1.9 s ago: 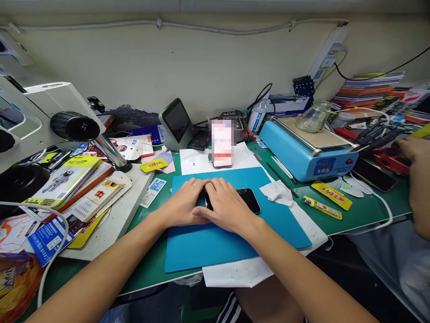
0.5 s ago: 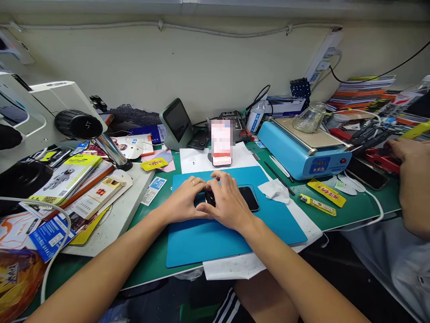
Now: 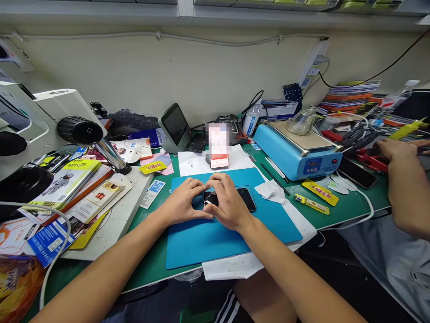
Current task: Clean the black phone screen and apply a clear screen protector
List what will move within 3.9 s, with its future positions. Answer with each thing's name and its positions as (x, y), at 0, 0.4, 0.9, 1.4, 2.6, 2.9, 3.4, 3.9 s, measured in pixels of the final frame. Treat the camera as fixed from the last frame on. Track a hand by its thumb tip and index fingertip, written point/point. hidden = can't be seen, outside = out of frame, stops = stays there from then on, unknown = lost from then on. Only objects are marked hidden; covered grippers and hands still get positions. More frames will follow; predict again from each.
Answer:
white cleaning cloth: (271, 191) (271, 191) (271, 191) (256, 194) (259, 190) (261, 188) (214, 209) (206, 211)
clear screen protector: (230, 196) (223, 190) (229, 183) (226, 188) (220, 180) stops
left hand: (214, 216)/(212, 191) (214, 211)/(210, 193) (207, 185)/(205, 197) (205, 183)/(204, 195) (198, 182)/(201, 179) (197, 184)/(198, 173) (197, 182)/(201, 176) (196, 181)/(201, 176)
right hand: (204, 209)/(203, 187) (217, 216)/(211, 185) (267, 189)/(260, 184) (252, 191)/(250, 190) (257, 183)/(255, 178) (265, 189)/(261, 191) (225, 188)/(218, 192) (195, 246)/(200, 209)

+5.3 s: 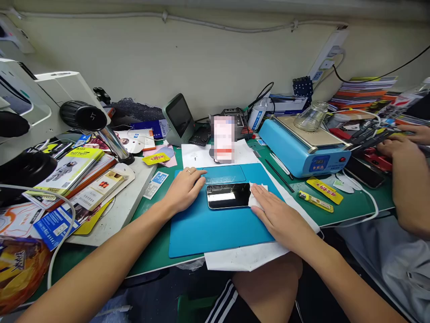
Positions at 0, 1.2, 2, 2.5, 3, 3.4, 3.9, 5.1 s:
white cleaning cloth: (257, 194) (235, 204) (272, 196) (238, 199) (233, 195) (245, 185) (249, 186) (217, 201)
right hand: (251, 207)/(249, 187) (229, 217)/(225, 195) (285, 208)/(266, 196) (255, 211)/(234, 199) (248, 209)/(229, 198) (226, 205)/(224, 185) (225, 210)/(231, 185) (204, 226)/(206, 193)

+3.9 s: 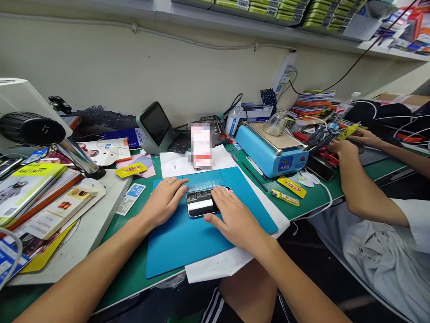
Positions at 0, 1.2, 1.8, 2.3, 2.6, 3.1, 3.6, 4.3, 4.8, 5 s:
white cleaning cloth: (226, 189) (195, 208) (194, 206) (196, 211) (198, 213) (197, 211) (200, 215) (221, 210) (212, 197) (201, 200)
right hand: (203, 216)/(210, 190) (183, 235)/(186, 200) (180, 230)/(183, 198) (185, 242)/(185, 208) (185, 237)/(188, 206) (185, 231)/(187, 205) (186, 237)/(190, 207) (213, 229)/(212, 202) (198, 214)/(207, 188) (188, 221)/(195, 192)

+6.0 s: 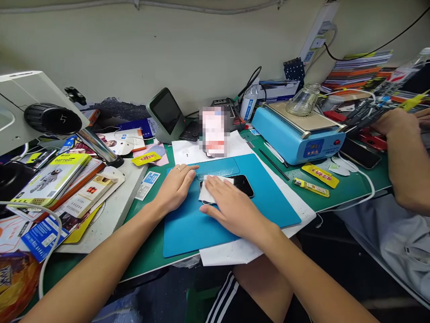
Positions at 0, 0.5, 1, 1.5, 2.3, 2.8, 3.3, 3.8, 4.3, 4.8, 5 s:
white cleaning cloth: (211, 188) (251, 187) (276, 170) hidden hidden (262, 166) stops
clear screen protector: (218, 168) (218, 168) (218, 168) (217, 167) (217, 166) (224, 178) (225, 180) (224, 186) stops
left hand: (193, 170)/(200, 168) (193, 170)/(201, 168) (193, 168)/(196, 163) (192, 179)/(194, 159) (196, 173)/(197, 153) (206, 183)/(209, 169) (210, 199)/(209, 171) (210, 203)/(212, 176) (211, 204)/(210, 177) (210, 204)/(207, 179) (210, 203)/(206, 179)
right hand: (200, 207)/(204, 180) (251, 200)/(238, 185) (277, 170)/(269, 166) (230, 168)/(227, 150) (231, 168)/(230, 157) (248, 181)/(242, 182) (246, 188)/(239, 174) (242, 192)/(235, 173) (243, 194)/(235, 175) (244, 193)/(234, 180) (243, 192)/(233, 180)

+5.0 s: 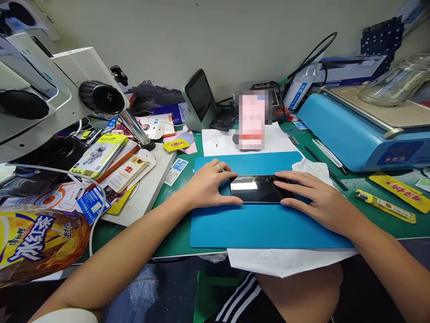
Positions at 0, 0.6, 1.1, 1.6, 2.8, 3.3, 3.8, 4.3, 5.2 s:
white cleaning cloth: (312, 170) (312, 170) (312, 170) (312, 170) (312, 170) (312, 170) (312, 170) (310, 175) (247, 184)
right hand: (285, 198)/(271, 182) (284, 198)/(271, 182) (284, 198)/(272, 183) (284, 198)/(272, 183) (283, 201)/(280, 170) (284, 200)/(274, 182) (283, 200)/(274, 182) (317, 178)/(307, 170) (258, 184)/(255, 190)

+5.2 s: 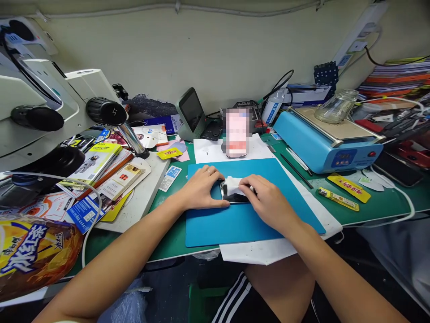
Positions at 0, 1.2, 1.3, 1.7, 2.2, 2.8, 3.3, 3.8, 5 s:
white cleaning cloth: (234, 186) (273, 189) (273, 190) (276, 189) (277, 188) (263, 189) (250, 192) (252, 190) (238, 184)
left hand: (231, 206)/(226, 183) (231, 205)/(225, 182) (231, 204)/(225, 182) (231, 204)/(226, 183) (231, 205)/(227, 183) (231, 205)/(226, 183) (231, 205)/(226, 183) (222, 190)/(225, 183) (234, 204)/(226, 184)
right hand: (243, 184)/(241, 190) (274, 194)/(268, 194) (276, 195)/(269, 194) (275, 197)/(271, 192) (285, 191)/(279, 191) (273, 194)/(265, 196) (258, 196)/(251, 200) (260, 193)/(254, 196) (228, 200)/(227, 185)

